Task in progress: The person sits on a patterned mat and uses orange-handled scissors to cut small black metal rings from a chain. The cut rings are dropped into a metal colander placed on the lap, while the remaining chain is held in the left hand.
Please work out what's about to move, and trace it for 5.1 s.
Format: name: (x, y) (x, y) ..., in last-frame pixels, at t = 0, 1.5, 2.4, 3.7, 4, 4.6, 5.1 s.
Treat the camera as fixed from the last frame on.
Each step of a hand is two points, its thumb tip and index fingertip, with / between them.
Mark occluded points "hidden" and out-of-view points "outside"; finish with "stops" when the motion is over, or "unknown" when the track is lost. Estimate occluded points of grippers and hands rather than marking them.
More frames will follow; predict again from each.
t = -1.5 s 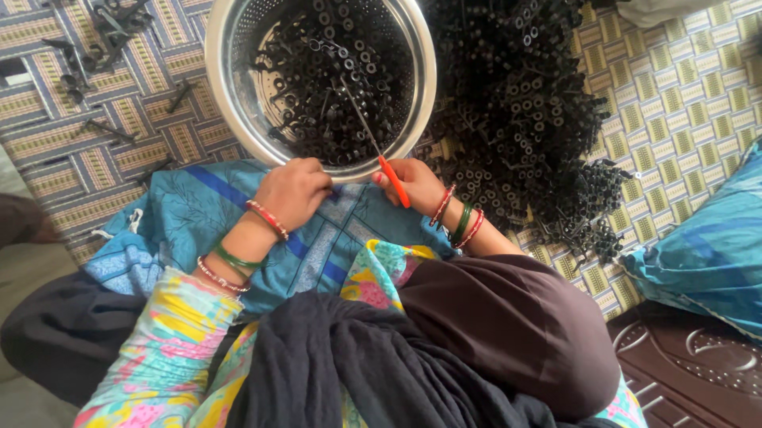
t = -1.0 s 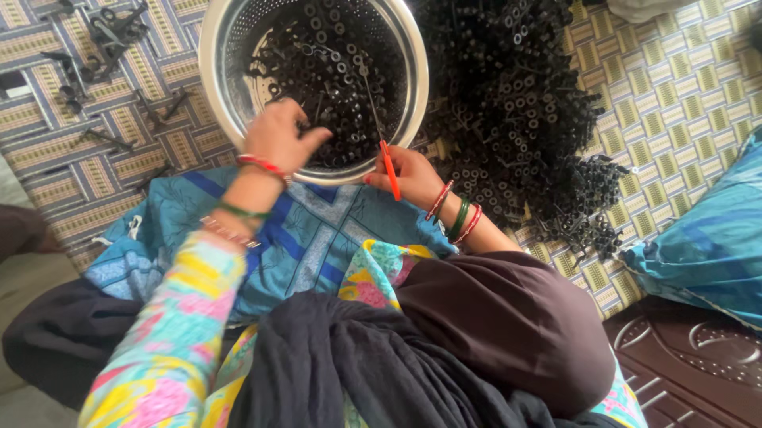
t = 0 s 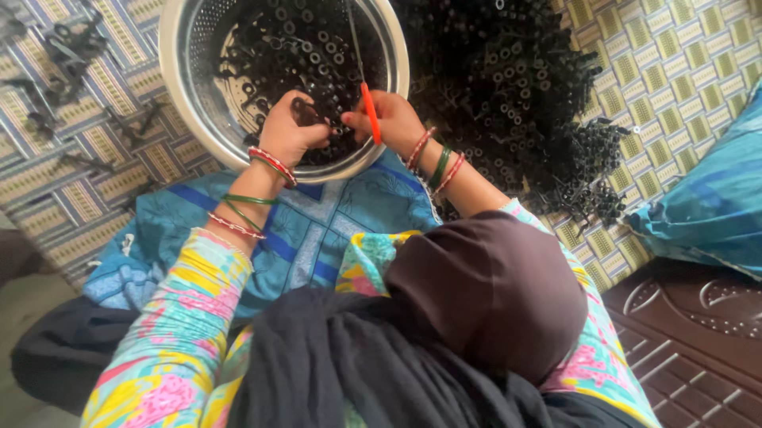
orange-handled scissors: (363, 81) (361, 151) (240, 219) (362, 129) (352, 153) (350, 159) (349, 159)
black sprig of rings: (307, 114) (323, 143) (365, 115) (297, 113) (298, 127) (304, 141) (307, 145)
left hand: (333, 122)/(320, 100) (341, 155)/(337, 139) (391, 128)/(389, 105) (300, 119)/(299, 115) (295, 123)/(291, 114) (305, 138)/(292, 131) (313, 145)/(306, 136)
right hand: (340, 115)/(351, 119) (366, 185)/(377, 160) (267, 221)/(234, 201) (364, 159)/(375, 165) (358, 185)/(373, 170) (355, 193)/(365, 167) (352, 191)/(369, 175)

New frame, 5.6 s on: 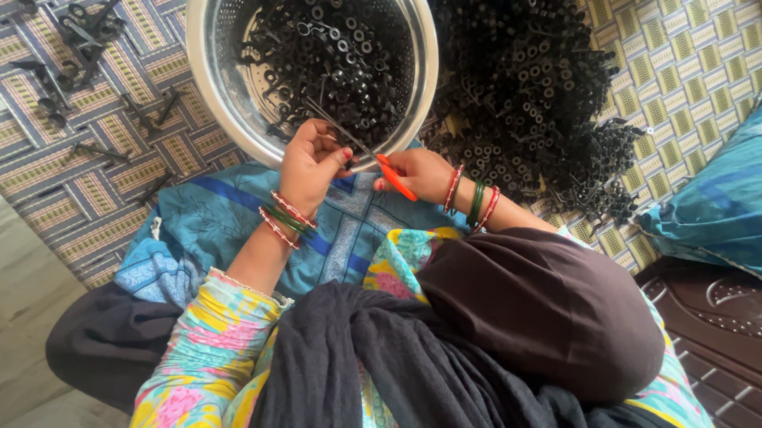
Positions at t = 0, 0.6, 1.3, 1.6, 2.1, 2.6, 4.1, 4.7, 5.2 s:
orange-handled scissors: (370, 153) (384, 127) (386, 66) (369, 67) (384, 90) (370, 145) stops
black sprig of rings: hidden hidden (332, 90) (340, 86) (323, 114) (316, 129) (317, 135) (331, 132) (342, 138)
left hand: (348, 150)/(339, 134) (208, 125)/(193, 95) (343, 92)/(337, 86) (355, 83)/(345, 71) (344, 121)/(341, 108) (336, 135)/(324, 121) (336, 147)/(340, 132) (339, 138)/(332, 130) (348, 145)/(341, 129)
right hand: (375, 188)/(388, 178) (379, 150)/(387, 169) (377, 108)/(372, 70) (354, 109)/(359, 93) (366, 121)/(369, 126) (385, 168)/(387, 150) (379, 169)/(392, 174) (376, 187)/(388, 169) (378, 179)/(390, 178)

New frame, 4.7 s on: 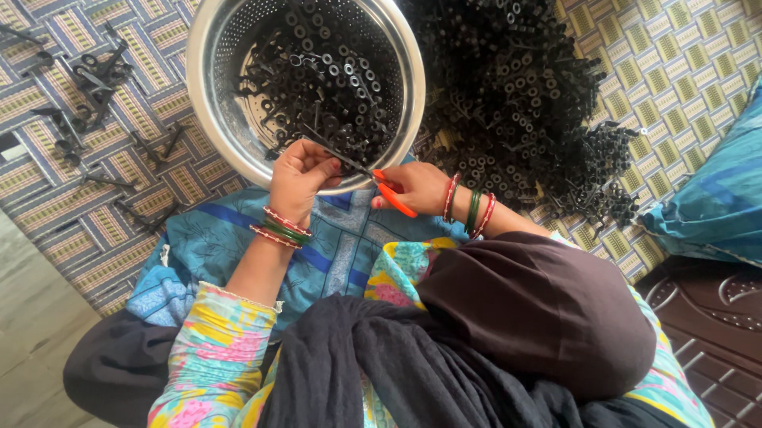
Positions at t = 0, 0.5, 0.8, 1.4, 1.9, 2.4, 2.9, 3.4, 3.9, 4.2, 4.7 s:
orange-handled scissors: (367, 172) (367, 168) (369, 167) (370, 158) (398, 127) (382, 140) (370, 153) (369, 158) (369, 156) (370, 154) (365, 160)
black sprig of rings: hidden hidden hidden hidden hidden (301, 121) (317, 135) (325, 142) (334, 152) (324, 148) (323, 135)
left hand: (334, 161)/(327, 154) (343, 168)/(336, 153) (346, 171)/(339, 151) (112, 130)/(153, 122) (375, 76)/(340, 42) (322, 110)/(316, 106) (343, 138)/(327, 123) (348, 152)/(336, 139) (351, 166)/(350, 150) (339, 157)/(346, 147) (329, 136)/(322, 130)
right hand: (372, 206)/(384, 187) (374, 199)/(386, 196) (375, 195)/(381, 197) (373, 183)/(379, 197) (394, 147)/(399, 169) (378, 167)/(392, 172) (373, 185)/(396, 173) (373, 189)/(389, 178) (371, 188)/(392, 179) (373, 186)/(387, 184) (372, 193)/(384, 180)

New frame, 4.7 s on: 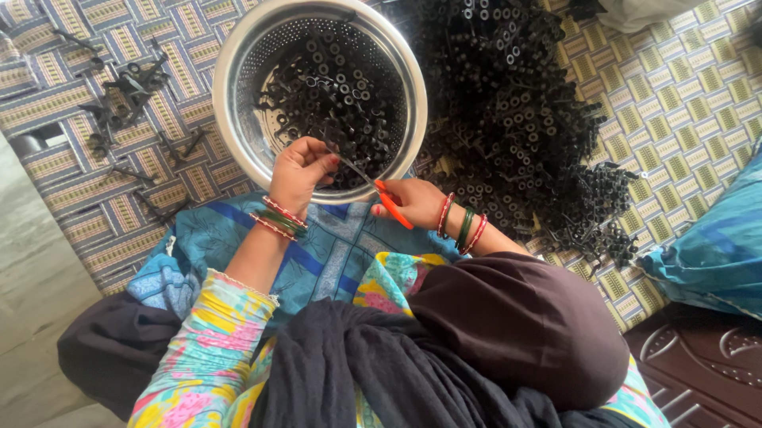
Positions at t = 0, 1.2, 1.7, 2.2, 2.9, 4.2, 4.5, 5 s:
orange-handled scissors: (369, 180) (369, 178) (379, 168) (386, 169) (367, 135) (366, 171) stops
black sprig of rings: (331, 152) (344, 172) hidden hidden hidden hidden hidden hidden
black sprig of rings: hidden hidden hidden hidden (306, 139) (331, 156) (329, 158) (324, 165)
left hand: (337, 154)/(331, 148) (351, 186)/(347, 163) (230, 127)/(233, 110) (334, 41)/(340, 30) (323, 130)/(323, 128) (348, 164)/(343, 148) (348, 170)/(343, 153) (340, 174)/(346, 165)
right hand: (373, 211)/(386, 200) (370, 206)/(378, 212) (377, 189)/(385, 205) (386, 192)/(392, 207) (372, 163)/(383, 175) (366, 201)/(391, 193) (368, 205)/(393, 200) (370, 202)/(387, 202)

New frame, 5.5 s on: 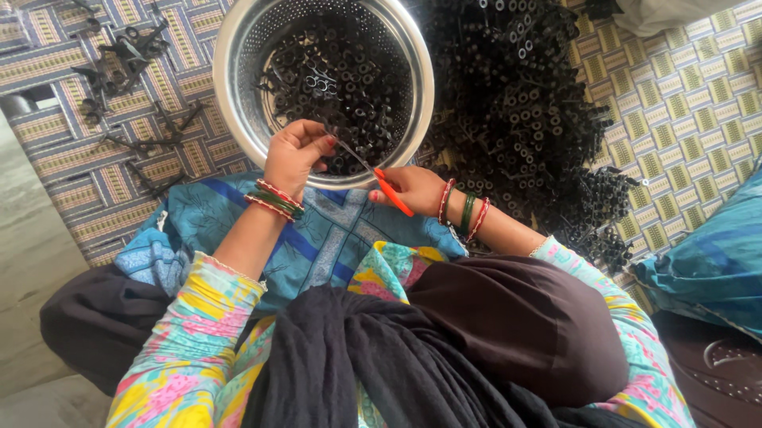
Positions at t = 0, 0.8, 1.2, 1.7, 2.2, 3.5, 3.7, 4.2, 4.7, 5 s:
orange-handled scissors: (369, 168) (370, 167) (369, 165) (387, 144) (387, 140) (368, 157) (365, 153) (366, 156) stops
black sprig of rings: (330, 134) (338, 151) (338, 163) hidden hidden hidden hidden hidden hidden hidden
black sprig of rings: hidden hidden hidden hidden (318, 116) (309, 122) (319, 134) (325, 140) (334, 148) (324, 148)
left hand: (332, 135)/(330, 132) (350, 153)/(341, 148) (350, 162)/(344, 157) (190, 88)/(228, 98) (328, 114)/(326, 101) (323, 124)/(316, 112) (341, 138)/(334, 121) (348, 148)/(341, 129) (351, 162)/(351, 145) (340, 158)/(346, 147)
right hand: (370, 194)/(388, 195) (369, 192)/(377, 196) (369, 188)/(375, 201) (382, 160)/(398, 185) (382, 158)/(394, 180) (365, 189)/(392, 182) (362, 188)/(388, 171) (365, 187)/(393, 184) (363, 187)/(390, 182) (367, 188)/(388, 192)

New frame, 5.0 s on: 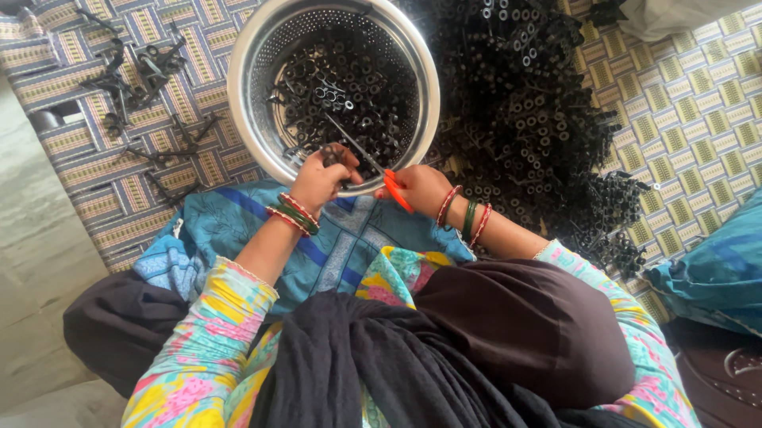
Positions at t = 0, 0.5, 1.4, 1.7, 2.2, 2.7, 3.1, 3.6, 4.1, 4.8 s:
orange-handled scissors: (377, 168) (375, 172) (376, 170) (376, 170) (385, 165) (381, 163) (376, 142) (370, 136) (369, 159) (367, 154)
black sprig of rings: (333, 157) (334, 142) (345, 156) (346, 166) hidden hidden hidden hidden hidden hidden
black sprig of rings: hidden hidden hidden hidden hidden (329, 109) (304, 96) (316, 128) (318, 120) (326, 130)
left hand: (349, 166)/(355, 156) (344, 145)/(338, 139) (354, 162)/(350, 145) (351, 177)/(350, 151) (278, 94)/(294, 85) (319, 95)/(330, 94) (324, 88)/(315, 90) (338, 125)/(328, 113) (342, 120)/(332, 106) (353, 133)/(346, 116)
right hand: (376, 196)/(397, 200) (375, 199)/(394, 197) (375, 194)/(387, 202) (376, 194)/(391, 207) (382, 181)/(396, 204) (379, 179)/(392, 204) (369, 183)/(372, 177) (366, 172)/(365, 168) (365, 187)/(388, 184) (364, 182)/(385, 185)

